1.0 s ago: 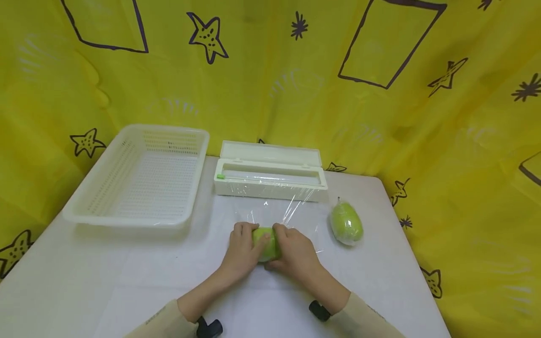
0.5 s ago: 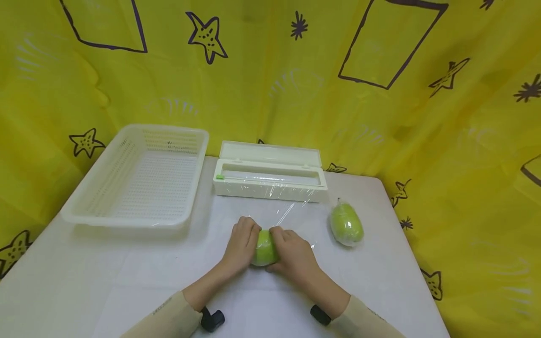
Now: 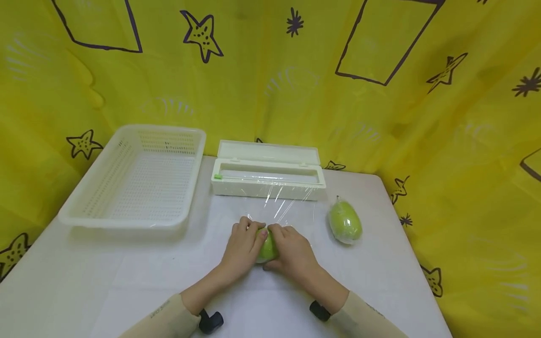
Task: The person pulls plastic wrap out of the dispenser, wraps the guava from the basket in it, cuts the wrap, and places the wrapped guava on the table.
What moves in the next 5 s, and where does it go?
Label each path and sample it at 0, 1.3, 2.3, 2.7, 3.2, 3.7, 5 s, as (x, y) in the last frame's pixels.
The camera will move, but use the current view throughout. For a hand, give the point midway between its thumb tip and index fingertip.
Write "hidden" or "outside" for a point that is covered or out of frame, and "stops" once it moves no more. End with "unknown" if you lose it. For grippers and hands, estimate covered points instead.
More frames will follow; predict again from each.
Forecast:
left hand: (269, 230) (281, 233) (281, 243) (279, 241) (280, 240) (278, 238) (279, 231)
right hand: (270, 251) (271, 242) (287, 238) (288, 239) (287, 248) (285, 242) (265, 249)

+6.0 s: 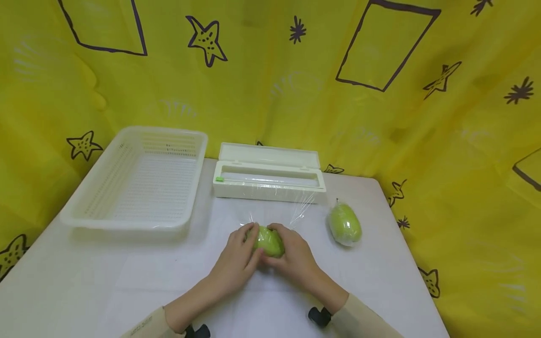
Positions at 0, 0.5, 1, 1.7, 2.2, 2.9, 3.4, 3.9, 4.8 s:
green guava: (267, 241) (268, 243) (266, 244) (266, 242) (268, 235) (270, 234) (269, 234) (269, 228) (268, 221)
clear plastic wrap sheet: (273, 215) (274, 213) (276, 212) (274, 214) (272, 209) (273, 207) (274, 207) (273, 205) (272, 202)
left hand: (265, 238) (270, 225) (268, 217) (270, 248) (269, 241) (269, 236) (270, 234) (267, 230) (268, 221)
right hand: (267, 244) (264, 245) (262, 247) (266, 241) (268, 236) (273, 231) (274, 237) (276, 231) (277, 223)

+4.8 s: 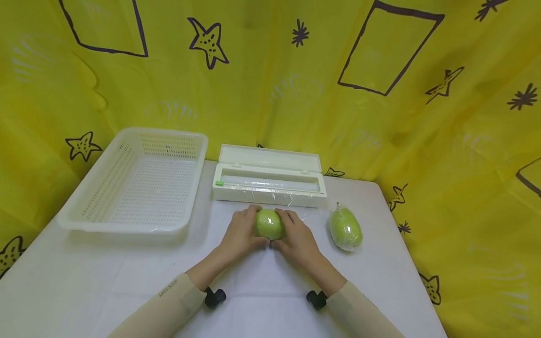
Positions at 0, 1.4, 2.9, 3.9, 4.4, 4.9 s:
green guava: (269, 224) (265, 213) (268, 207) stops
left hand: (268, 225) (254, 228) (272, 199) (270, 202) (268, 202) (266, 198)
right hand: (277, 226) (275, 214) (275, 215) (272, 207) (276, 210) (276, 209)

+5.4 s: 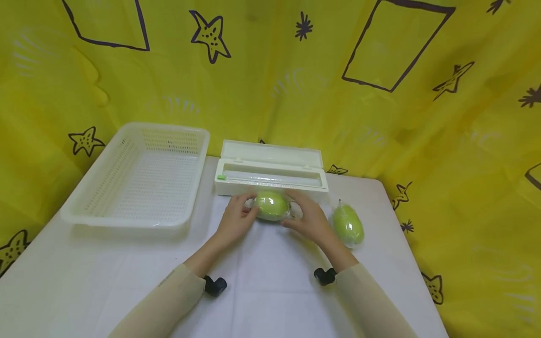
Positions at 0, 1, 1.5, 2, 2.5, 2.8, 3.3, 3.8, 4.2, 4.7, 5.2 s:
green guava: (271, 206) (267, 217) stops
clear plastic wrap sheet: (274, 198) (270, 208) (270, 208) (270, 208) (270, 208) (270, 208) (270, 208) (270, 208) (270, 208) (282, 207) (281, 214)
left hand: (261, 202) (218, 189) (222, 179) (222, 177) (223, 178) (225, 176) (225, 173) (224, 173) (234, 188) (262, 196) (266, 208)
right hand: (287, 207) (254, 188) (221, 176) (226, 177) (243, 179) (245, 180) (253, 180) (330, 188) (330, 194) (321, 198) (314, 207)

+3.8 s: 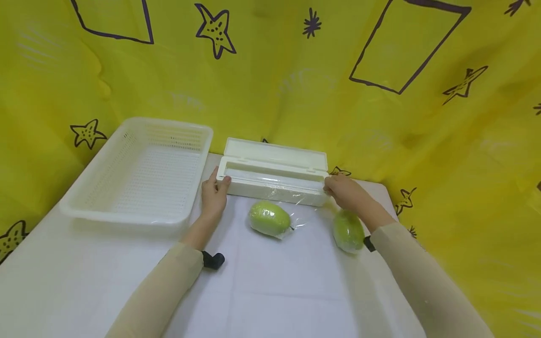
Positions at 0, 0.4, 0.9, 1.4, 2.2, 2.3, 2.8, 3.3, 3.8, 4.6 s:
clear plastic wrap sheet: (279, 208) (279, 208) (283, 210) (283, 217) (271, 216) (270, 216) (268, 220) (263, 218) (259, 220) (268, 221)
left hand: (226, 171) (235, 187) (263, 197) (267, 208) (266, 209) (266, 211) (266, 214) (245, 209) (243, 224) (283, 220)
right hand: (333, 190) (332, 196) (323, 200) (316, 209) (270, 243) (270, 243) (278, 210) (267, 216) (264, 218) (278, 219)

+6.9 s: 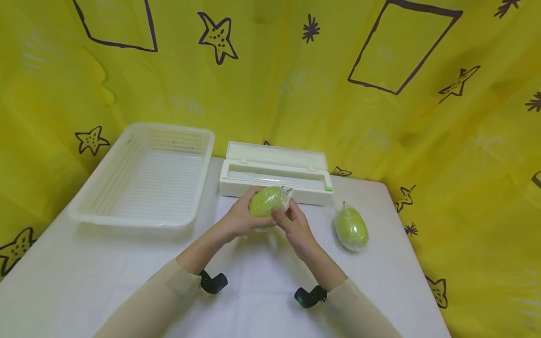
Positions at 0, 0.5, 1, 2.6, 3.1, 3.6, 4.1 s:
green guava: (268, 202) (268, 206) (267, 219) (277, 210) (275, 211) (269, 218) (261, 223)
clear plastic wrap sheet: (271, 201) (270, 205) (270, 218) (279, 210) (275, 210) (271, 217) (262, 222)
left hand: (277, 207) (276, 209) (278, 220) unknown
right hand: (280, 199) (291, 186) (292, 199) (283, 201) (284, 193) (287, 194) (269, 200)

